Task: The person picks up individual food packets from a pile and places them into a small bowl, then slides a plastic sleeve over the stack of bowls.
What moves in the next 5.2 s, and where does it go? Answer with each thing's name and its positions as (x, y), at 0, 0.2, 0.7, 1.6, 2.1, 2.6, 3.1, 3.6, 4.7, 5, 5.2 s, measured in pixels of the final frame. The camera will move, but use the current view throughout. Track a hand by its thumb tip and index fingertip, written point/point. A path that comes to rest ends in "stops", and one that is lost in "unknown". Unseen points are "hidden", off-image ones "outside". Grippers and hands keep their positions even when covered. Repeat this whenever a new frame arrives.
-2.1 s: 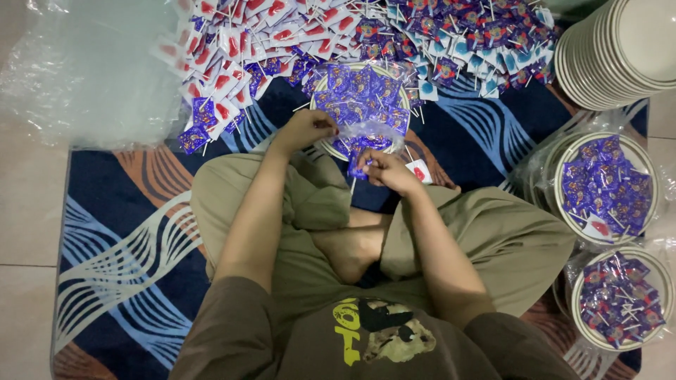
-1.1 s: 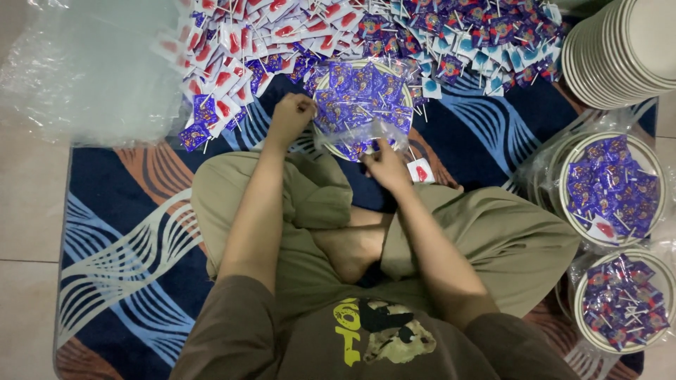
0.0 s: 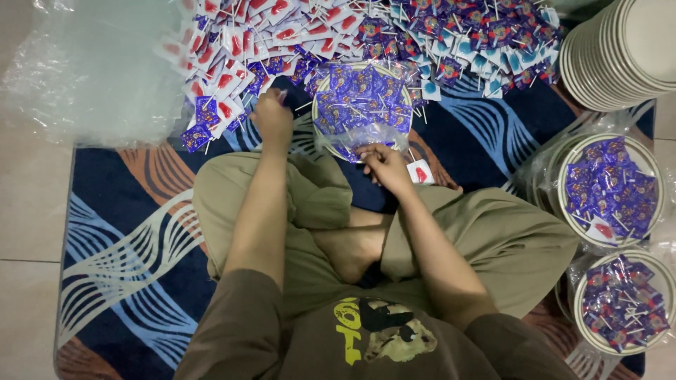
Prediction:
purple lollipop packet: (277, 96) (317, 94) (356, 159) (349, 153) (349, 153) (349, 153) hidden hidden hidden hidden hidden
left hand: (282, 100)/(281, 96) (320, 108)/(312, 80) (324, 121)/(326, 103) (328, 152)/(327, 137) (339, 153)/(320, 134) (321, 160)/(315, 147) (332, 144)/(331, 138) (323, 145)/(326, 147) (323, 151)/(321, 152) (337, 152)/(333, 144) (332, 150)/(329, 143)
right hand: (364, 156)/(360, 151) (363, 153)/(355, 151) (372, 161)/(363, 157) (362, 151)/(364, 144) (392, 156)/(394, 149) (393, 164)/(393, 156) (407, 153)/(413, 157) (407, 151)/(411, 147) (410, 151)/(412, 148) (403, 152)/(405, 148) (407, 148)/(406, 154)

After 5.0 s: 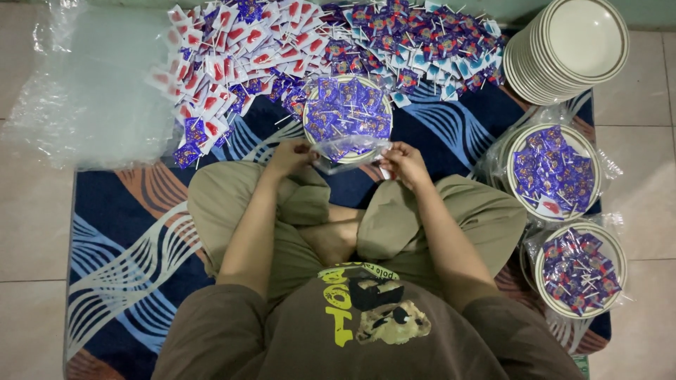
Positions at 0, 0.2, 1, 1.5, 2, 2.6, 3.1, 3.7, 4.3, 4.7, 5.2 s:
cream bowl of purple lollipop packets: (348, 118) (348, 118) (348, 118) (348, 118) (344, 119) (323, 80) (288, 67) (266, 53) (270, 49) (263, 48) (255, 51)
clear plastic sleeve: (349, 146) (349, 144) (350, 145) (349, 151) (351, 158) (346, 127) (329, 120) (329, 107) (334, 102) (332, 101) (326, 103)
left hand: (319, 157)/(315, 150) (315, 156)/(312, 150) (317, 150)/(315, 147) (304, 155)/(305, 155) (312, 114)/(322, 122) (278, 93)/(291, 95) (243, 85)/(256, 86) (233, 81)/(248, 78) (236, 90)/(246, 87) (233, 86)/(247, 85) (228, 95)/(244, 95)
right hand: (383, 153)/(384, 149) (386, 149)/(385, 154) (388, 145)/(387, 144) (391, 153)/(393, 146) (399, 155)/(396, 149) (414, 146)/(414, 140) (398, 140)/(403, 137) (406, 104)/(403, 107) (346, 150)/(350, 149) (343, 169)/(343, 171) (361, 148)/(364, 147)

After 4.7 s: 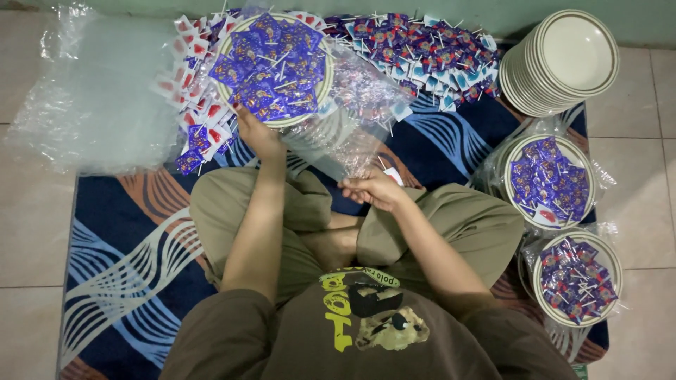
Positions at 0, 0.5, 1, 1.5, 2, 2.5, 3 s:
cream bowl of purple lollipop packets: (274, 70) (267, 72) (276, 72) (274, 72) (273, 76) (276, 82) (305, 91)
clear plastic sleeve: (335, 116) (329, 118) (337, 117) (337, 117) (337, 118) (331, 136) (327, 148)
left hand: (238, 100)/(252, 99) (233, 109)/(249, 109) (240, 110)/(248, 108) (236, 109)/(247, 107) (235, 112)/(247, 111) (232, 102)/(246, 102) (249, 99)/(265, 96)
right hand: (345, 183)/(344, 185) (363, 162)/(366, 161) (357, 158)/(377, 146) (358, 166)/(362, 165) (343, 186)/(346, 186) (368, 187)/(358, 185) (380, 170)/(378, 165)

